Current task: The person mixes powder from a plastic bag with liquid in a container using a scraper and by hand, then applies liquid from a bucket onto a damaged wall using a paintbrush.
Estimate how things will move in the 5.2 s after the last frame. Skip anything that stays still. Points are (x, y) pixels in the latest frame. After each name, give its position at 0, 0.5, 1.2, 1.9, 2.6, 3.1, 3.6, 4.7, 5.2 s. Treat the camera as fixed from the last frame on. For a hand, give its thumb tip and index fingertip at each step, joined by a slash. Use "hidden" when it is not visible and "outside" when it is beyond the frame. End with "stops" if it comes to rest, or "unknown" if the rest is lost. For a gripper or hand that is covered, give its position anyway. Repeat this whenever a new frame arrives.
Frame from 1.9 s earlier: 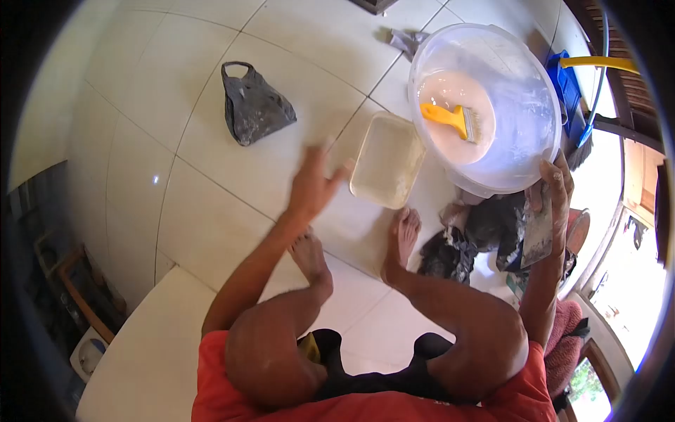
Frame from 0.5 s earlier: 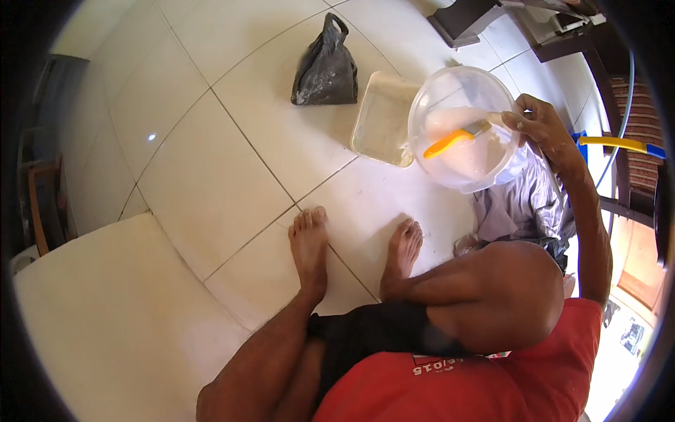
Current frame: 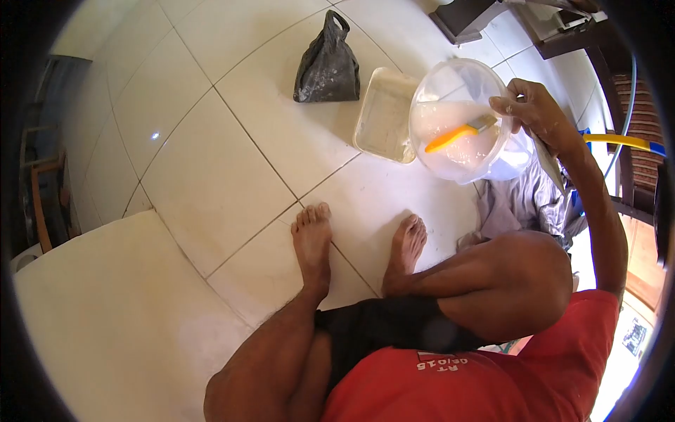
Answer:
translucent plastic bucket: (467, 121) (463, 120) (466, 119) (471, 121) (480, 129) (489, 153) (485, 161) stops
yellow-handled paintbrush: (462, 132) (461, 130) (463, 126) (466, 127) (459, 132) (470, 136) (474, 148) stops
black plastic powder bag: (328, 66) (328, 66) (328, 66) (328, 66) (328, 66) (328, 66) (327, 69) (317, 85) (298, 106)
flat metal scraper: (548, 164) (546, 158) (551, 161) (557, 167) (564, 189) (530, 237) hidden (363, 198) (363, 198)
left hand: (321, 221)/(322, 214) (220, 253)/(222, 234) (262, 207)/(260, 189) (277, 206)/(272, 188) (274, 178)/(271, 161) (340, 35)/(315, 34) (328, 35)/(324, 37) (263, 84)/(262, 73) (256, 117)/(248, 109)
right hand: (493, 103)/(507, 111) (483, 101)/(499, 101) (484, 97)/(501, 101) (486, 99)/(504, 102) (533, 124)/(538, 143) (498, 252)/(513, 210) (439, 219)/(450, 212) (375, 70)/(362, 63) (349, 80)/(343, 68)

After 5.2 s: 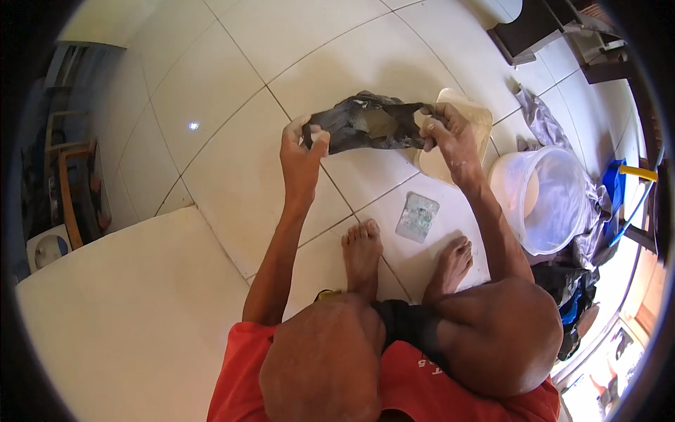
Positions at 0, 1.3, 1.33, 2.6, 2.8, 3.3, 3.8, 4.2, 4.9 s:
black plastic powder bag: (367, 122) (482, 95) (490, 99) (498, 127) (496, 127) (495, 128) (491, 126) (490, 124) (490, 120)
left hand: (325, 133)/(315, 121) (610, 52)/(593, 71) unknown
right hand: (431, 110)/(424, 94) (494, 83)/(424, 77) (503, 85)/(437, 75) (516, 107)/(510, 89) (516, 110)/(510, 88) (514, 115)/(506, 87) (511, 118)/(503, 87) (509, 116)/(501, 86) (510, 112)/(501, 86)

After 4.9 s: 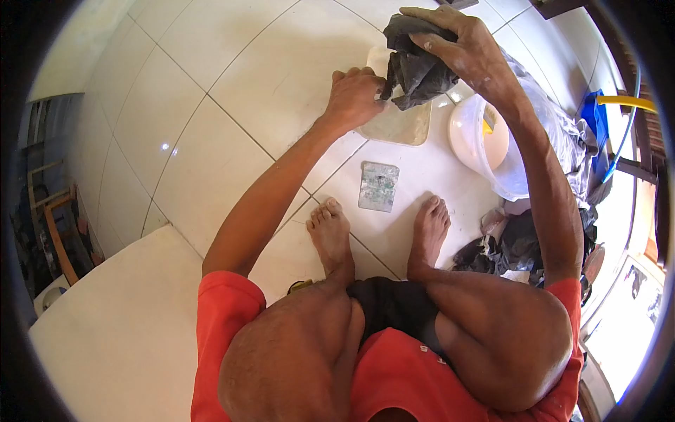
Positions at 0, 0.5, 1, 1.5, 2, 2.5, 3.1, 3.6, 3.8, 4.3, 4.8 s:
left hand: (376, 104)/(383, 94) (389, 48)/(386, 30) (387, 40)/(384, 24) (382, 49)/(380, 28) (394, 39)/(389, 39) (390, 45)/(385, 36) (394, 44)/(394, 44) (392, 42)/(391, 42) (387, 41)/(388, 42) (384, 44)/(386, 46) (385, 45)/(385, 46)
right hand: (419, 41)/(406, 19) (421, 42)/(408, 23) (452, 67)/(412, 19) (460, 69)/(415, 21) (458, 63)/(417, 21) (457, 57)/(442, 44) (458, 52)/(447, 44) (481, 64)/(459, 39) (478, 58)/(466, 34) (452, 52)/(439, 43) (459, 61)/(456, 47)

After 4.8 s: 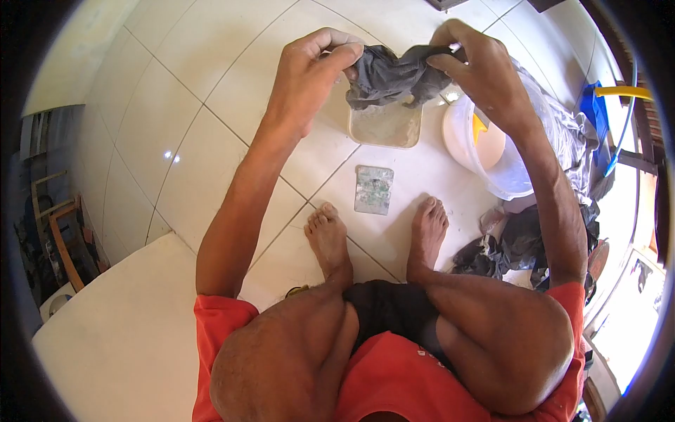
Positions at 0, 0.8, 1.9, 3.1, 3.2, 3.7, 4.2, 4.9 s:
black plastic powder bag: (395, 76) (395, 81) (399, 83) (405, 68) (399, 75) (401, 75) (402, 74) (582, 233)
left hand: (361, 51)/(364, 51) (357, 52)/(360, 48) (367, 59)/(357, 42) (360, 43)/(351, 33) (365, 43)/(355, 34) (357, 46)/(353, 38) (372, 48)/(371, 34) (330, 67)/(333, 57)
right hand: (441, 60)/(437, 46) (449, 62)/(447, 58) (451, 64)/(451, 58) (460, 55)/(458, 46) (458, 66)/(455, 56) (456, 62)/(451, 49) (457, 81)/(456, 64) (609, 246)/(615, 221)

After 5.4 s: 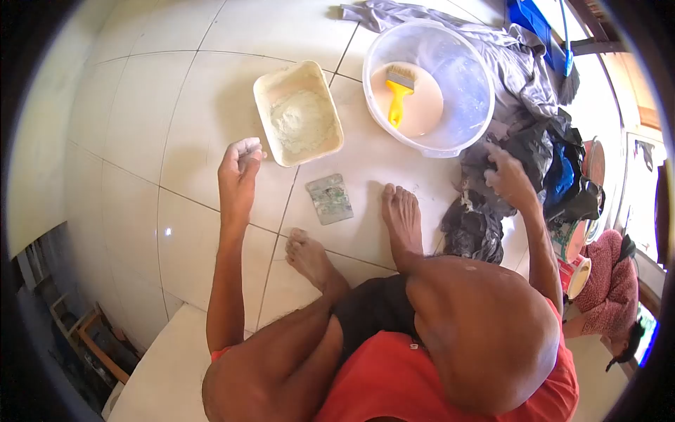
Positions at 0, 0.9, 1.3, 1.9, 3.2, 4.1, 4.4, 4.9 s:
yellow-handled paintbrush: (399, 93) (396, 96) (411, 90) (449, 74) (338, 74) (471, 64) (430, 98) (453, 110)
cream rectangular container: (298, 113) (296, 116) (292, 122) (285, 124) (290, 131) (299, 124) (298, 128) (284, 136)
left hand: (256, 152)/(254, 142) (280, 156)/(275, 155) (277, 164)/(272, 165) (280, 173)/(277, 167) (282, 180)/(271, 181) (286, 176)/(280, 172) (286, 179)/(281, 176) (275, 185)/(269, 182)
right hand: (491, 168)/(490, 145) (407, 117)/(392, 105) (416, 84)/(409, 83) (471, 68)/(462, 64) (371, 132)/(333, 109) (528, 68)/(507, 54) (439, 93)/(434, 85) (461, 88)/(470, 89)

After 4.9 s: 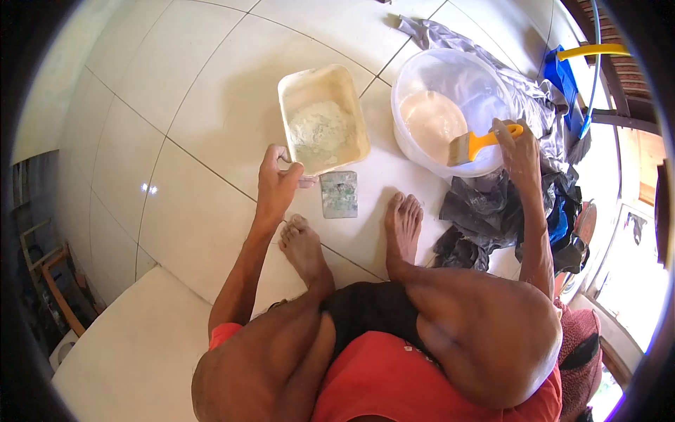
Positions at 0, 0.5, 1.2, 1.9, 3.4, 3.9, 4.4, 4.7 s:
yellow-handled paintbrush: (480, 142) (464, 146) (429, 120) (349, 81) (401, 84) (443, 129) (441, 141) (435, 143)
cream rectangular container: (323, 119) (304, 117) (310, 117) (317, 116) (308, 113) (294, 109) (286, 116) (284, 116)
left hand: (298, 165)/(293, 161) (283, 165)/(278, 159) (290, 161)/(281, 157) (293, 163)/(289, 158) (285, 161)/(277, 157) (279, 157)/(275, 154) (272, 161)/(267, 156) (270, 158)/(267, 152)
right hand: (497, 125)/(501, 128) (480, 144)/(486, 133) (452, 112)/(447, 112) (399, 89)/(392, 64) (472, 93)/(448, 84) (467, 126)/(463, 125) (477, 129)/(480, 119) (355, 217)/(351, 192)

